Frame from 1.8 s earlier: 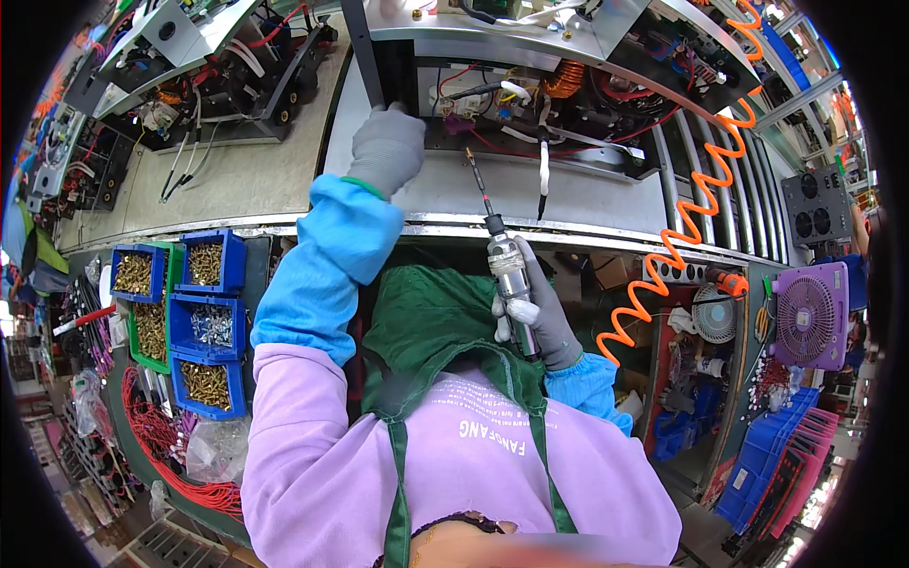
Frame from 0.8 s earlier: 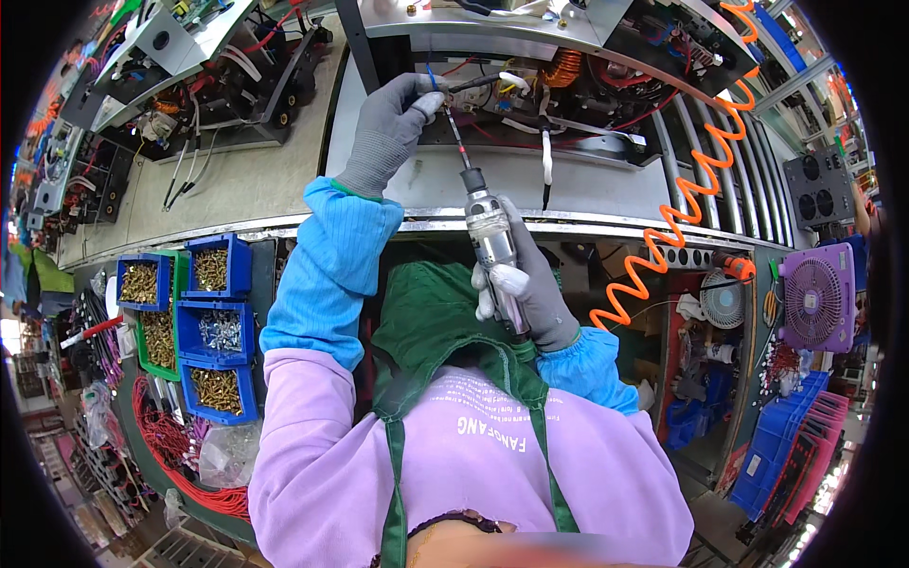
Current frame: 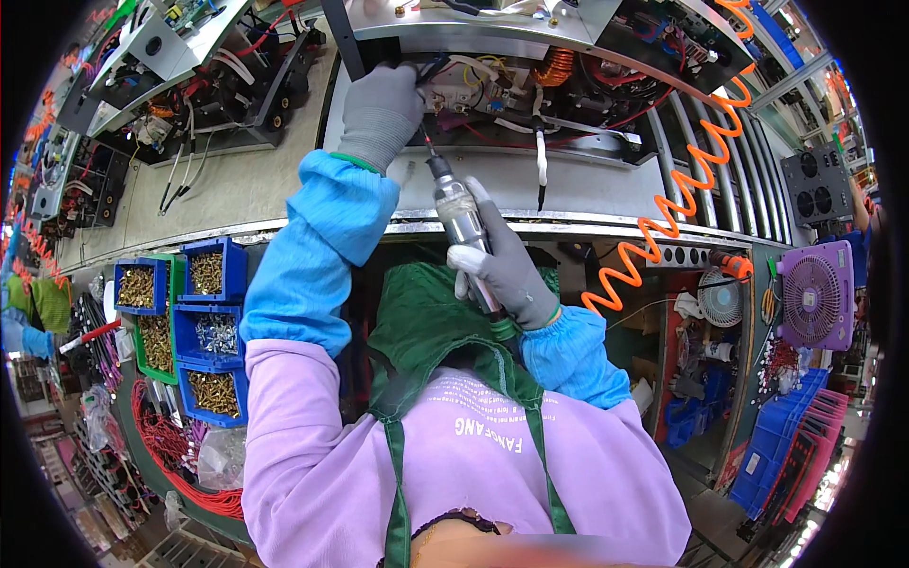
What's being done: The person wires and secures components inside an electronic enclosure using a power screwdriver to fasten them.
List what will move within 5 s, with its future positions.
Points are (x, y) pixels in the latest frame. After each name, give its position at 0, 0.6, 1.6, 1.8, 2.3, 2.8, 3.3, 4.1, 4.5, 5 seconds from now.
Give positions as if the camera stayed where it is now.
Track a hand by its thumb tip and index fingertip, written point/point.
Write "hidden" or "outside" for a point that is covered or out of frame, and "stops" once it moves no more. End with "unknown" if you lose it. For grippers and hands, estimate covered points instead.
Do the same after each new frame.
silver pneumatic screwdriver: (462, 223) (470, 215) (442, 213) (441, 213) (440, 210) (442, 209) (445, 212) (497, 260) (511, 263) (502, 266)
black and blue wire pair: (432, 68) (432, 83) (433, 91) (433, 90) (433, 86) stops
left hand: (424, 92)/(410, 80) (434, 100)/(426, 90) (423, 94)/(417, 83) (421, 95)/(416, 84) (441, 96)/(425, 85) (432, 98)/(422, 88) (426, 96)/(416, 91) (457, 164)/(452, 156) (451, 158)/(449, 156) (447, 139)/(462, 148)
right hand: (456, 261)/(471, 191) (459, 244)/(481, 185) (430, 231)/(458, 184) (427, 229)/(459, 182) (420, 228)/(456, 181) (426, 228)/(458, 180) (429, 227)/(458, 180) (500, 281)/(501, 228) (519, 290)/(515, 233) (505, 303)/(509, 233)

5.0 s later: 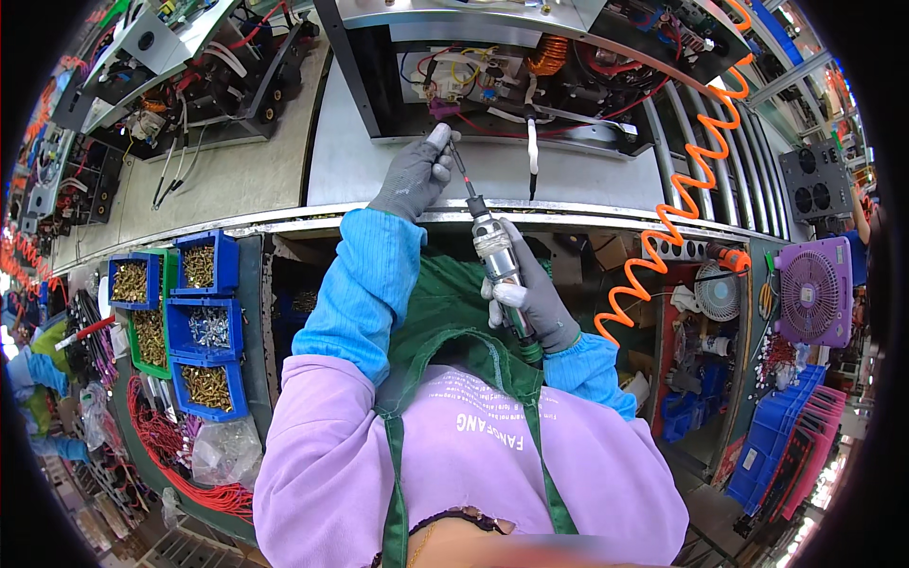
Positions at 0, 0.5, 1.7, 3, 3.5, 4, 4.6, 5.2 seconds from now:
silver pneumatic screwdriver: (496, 256) (505, 257) (593, 255) (590, 268) (555, 264) (522, 278) (504, 256) (498, 249)
white-sleeved black cable: (533, 146) (533, 146) (533, 146) (476, 122) (462, 113) (458, 98) (461, 97) (449, 88)
thin yellow wire: (473, 68) (473, 68) (479, 95) (476, 100) (450, 109) (440, 103) stops
small brass screw: (449, 138) (451, 139) (583, 101) (578, 124) (519, 129) (470, 157) (460, 145) (452, 139)
left hand: (441, 128)/(456, 137) (448, 122)/(460, 137) (475, 133)/(485, 117) (470, 153)/(475, 153) (445, 140)/(456, 145) (449, 124)/(452, 123) (457, 127)/(459, 124) (436, 136)/(447, 119)
right hand: (498, 293)/(503, 223) (521, 296)/(502, 229) (606, 299)/(593, 229) (602, 305)/(594, 237) (566, 309)/(557, 237) (530, 314)/(525, 246) (508, 289)/(508, 227) (501, 277)/(502, 222)

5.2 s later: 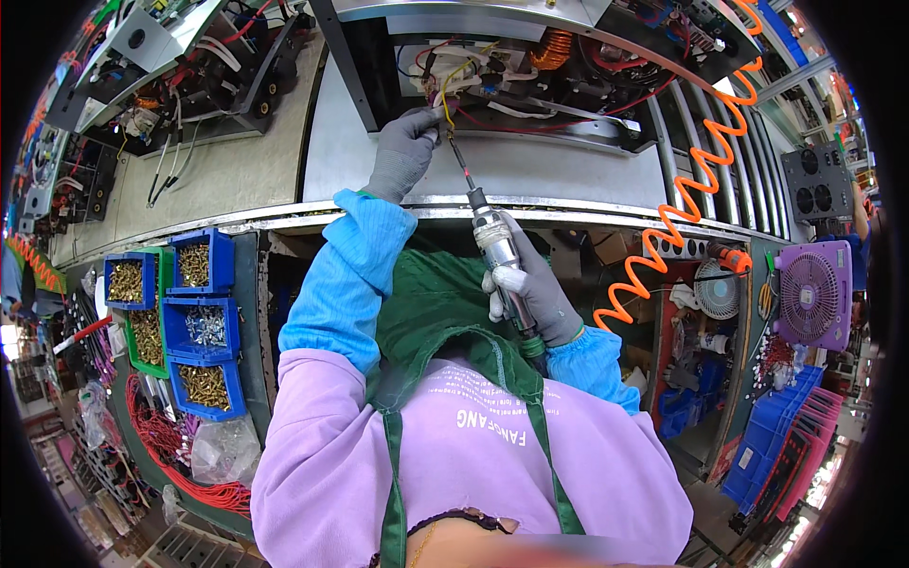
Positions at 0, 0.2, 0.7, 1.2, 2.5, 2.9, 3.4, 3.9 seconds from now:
silver pneumatic screwdriver: (497, 247) (491, 245) (490, 232) (486, 205) (462, 195) (475, 194) (473, 205) (485, 202)
white-sleeved black cable: (447, 82) (443, 83) (460, 73) (460, 56) (456, 48) (465, 47) hidden hidden
thin yellow wire: (445, 97) (446, 93) (474, 83) (477, 61) (471, 57) (483, 55) hidden hidden
left hand: (434, 131)/(445, 114) (432, 122)/(441, 106) (452, 107)/(460, 92) (441, 92)/(455, 81) (449, 84)/(450, 64) (453, 91)/(459, 70) (483, 78)/(475, 70) (150, 281)/(146, 280)
right hand: (499, 276)/(501, 219) (496, 276)/(496, 219) (485, 262)/(498, 204) (477, 232)/(496, 178) (455, 213)/(460, 180) (466, 212)/(475, 173) (481, 202)/(467, 189) (493, 194)/(478, 199)

